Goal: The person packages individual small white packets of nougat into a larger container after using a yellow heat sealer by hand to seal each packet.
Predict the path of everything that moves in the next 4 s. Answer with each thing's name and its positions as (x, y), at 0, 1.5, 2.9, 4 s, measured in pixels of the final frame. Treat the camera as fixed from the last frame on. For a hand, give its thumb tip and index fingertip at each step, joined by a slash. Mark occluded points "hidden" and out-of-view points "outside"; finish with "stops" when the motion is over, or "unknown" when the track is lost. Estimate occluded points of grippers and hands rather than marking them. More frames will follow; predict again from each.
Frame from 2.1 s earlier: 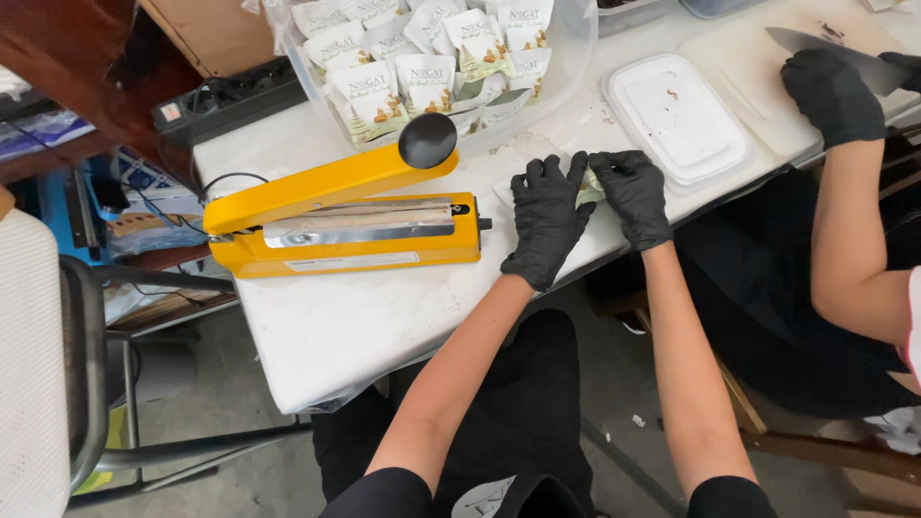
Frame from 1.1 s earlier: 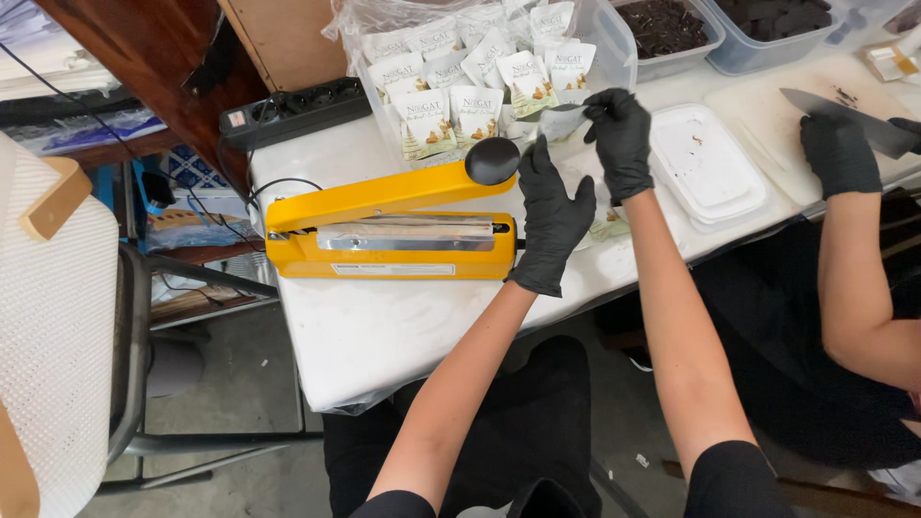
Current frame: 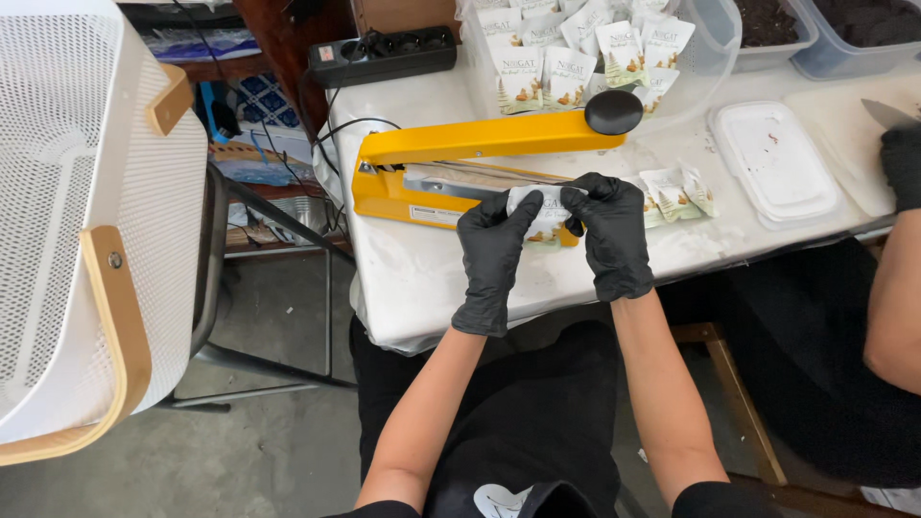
white nougat packet: (540, 211) (534, 215) (526, 213) (511, 201)
left hand: (548, 192)/(528, 188) (543, 182)/(528, 182) (514, 201)/(501, 200) (508, 217)/(481, 202)
right hand: (557, 190)/(566, 190) (550, 184)/(557, 189) (553, 185)/(559, 192) (508, 234)/(518, 196)

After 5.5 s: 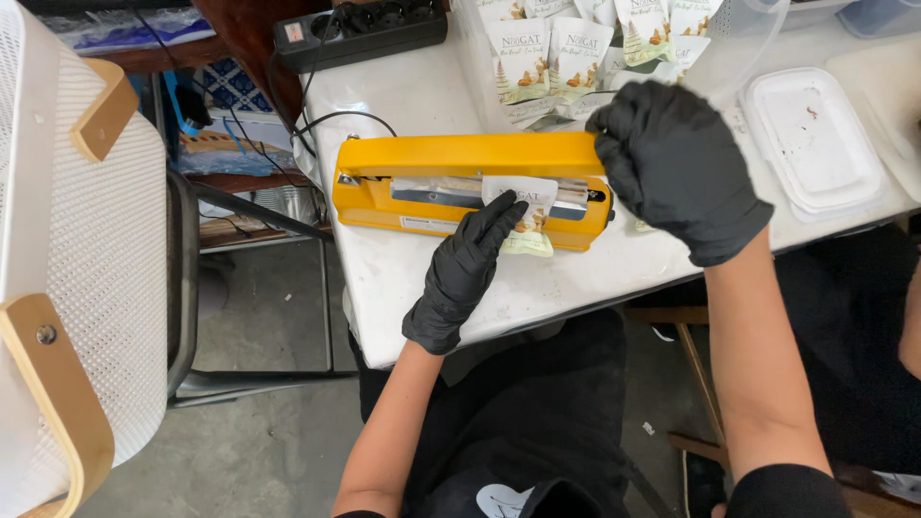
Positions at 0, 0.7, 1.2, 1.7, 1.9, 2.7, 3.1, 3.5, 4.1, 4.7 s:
white nougat packet: (522, 214) (527, 219) (528, 220) (528, 223) (550, 224) stops
left hand: (479, 242)/(521, 205) (513, 234)/(512, 205) (514, 233)/(511, 207) (524, 268)/(522, 220) (562, 264)/(553, 181) (564, 236)/(556, 171) (555, 246)/(550, 173) stops
right hand: (602, 138)/(598, 125) (591, 182)/(602, 138) (589, 182)/(592, 147) (589, 173)/(585, 157) (593, 175)/(587, 145) (604, 192)/(586, 153) (616, 188)/(599, 152) (617, 182)/(601, 148) (624, 178)/(609, 147) (631, 173)/(616, 146)

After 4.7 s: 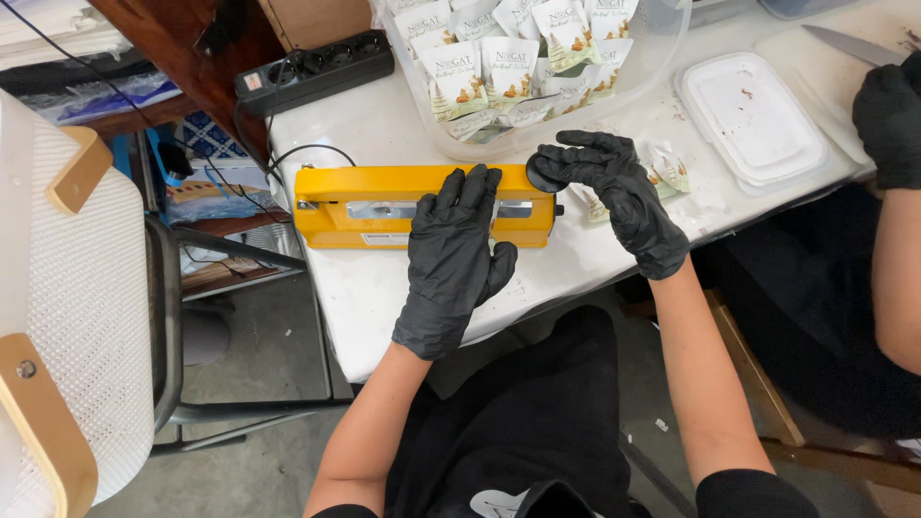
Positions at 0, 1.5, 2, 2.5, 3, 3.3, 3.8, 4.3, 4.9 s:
white nougat packet: (470, 218) (470, 218) (467, 222) (465, 223) (470, 224) (469, 224) (471, 235) (529, 250) (547, 254)
left hand: (511, 250)/(496, 177) (489, 229)/(477, 154) (473, 230)/(423, 210) (470, 232)/(437, 214) (470, 236)/(442, 218) (467, 235)/(440, 216) (476, 243)/(458, 229) (516, 238)/(514, 213) (531, 238)/(522, 216)
right hand: (558, 166)/(543, 144) (545, 159)/(543, 124) (560, 186)/(598, 162) (514, 184)/(505, 162) (509, 189)/(508, 179) (516, 193)/(517, 188) (516, 210)/(517, 203) (540, 232)/(548, 225) (553, 228)/(558, 227)

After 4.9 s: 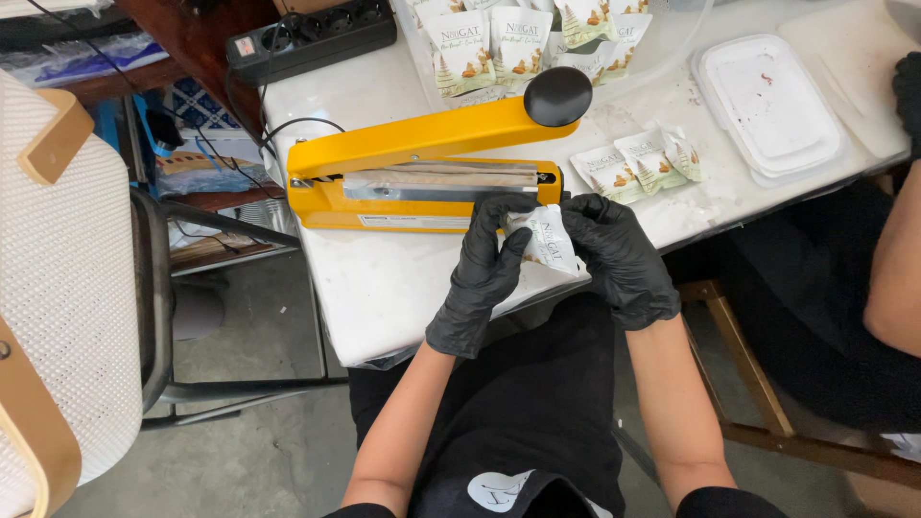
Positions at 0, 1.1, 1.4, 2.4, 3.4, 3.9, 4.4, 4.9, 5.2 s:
white nougat packet: (548, 240) (535, 229) (538, 228) (532, 234) (554, 241) (585, 247) (597, 237) (591, 235) (579, 234)
left hand: (532, 223)/(524, 199) (572, 233)/(537, 213) (571, 232)/(546, 211) (564, 243)/(547, 212) (571, 229)/(562, 186) (591, 212)/(583, 202) (592, 203)/(588, 194) (582, 197)/(576, 185) (567, 195)/(567, 183)
right hand: (555, 213)/(560, 211) (551, 208)/(556, 205) (556, 210)/(559, 199) (541, 237)/(556, 206) (564, 230)/(579, 205) (584, 221)/(599, 213) (608, 207)/(618, 208) (599, 202)/(612, 202) (584, 203)/(603, 201)

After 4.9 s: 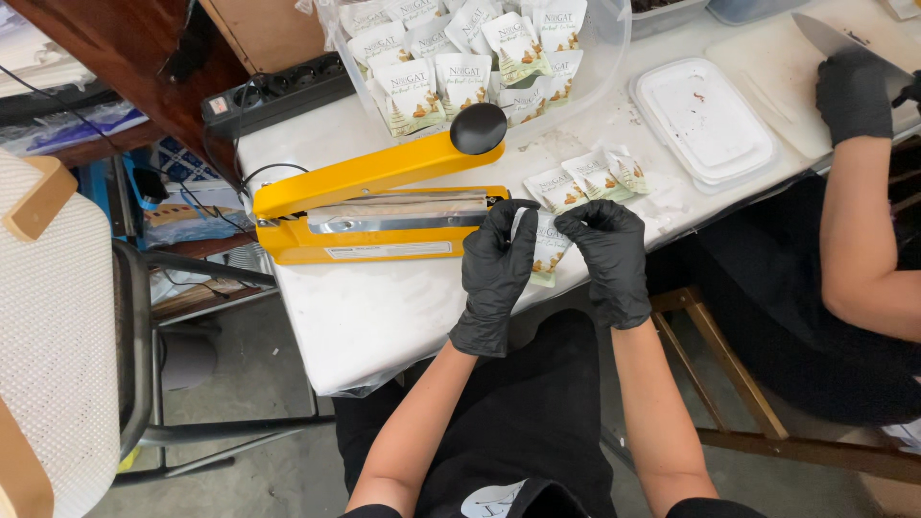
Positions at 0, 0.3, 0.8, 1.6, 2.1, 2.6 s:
white nougat packet: (547, 248) (534, 247) (506, 245) (508, 242) (579, 194) (560, 193)
left hand: (530, 212)/(526, 202) (515, 211)/(515, 201) (479, 209)/(478, 206) (475, 211)/(481, 214) (563, 241)/(548, 204) (586, 279)/(570, 226)
right hand: (553, 217)/(565, 216) (539, 219)/(556, 215) (513, 221)/(524, 214) (518, 214)/(527, 210) (603, 157)/(608, 159) (569, 158)/(579, 159)

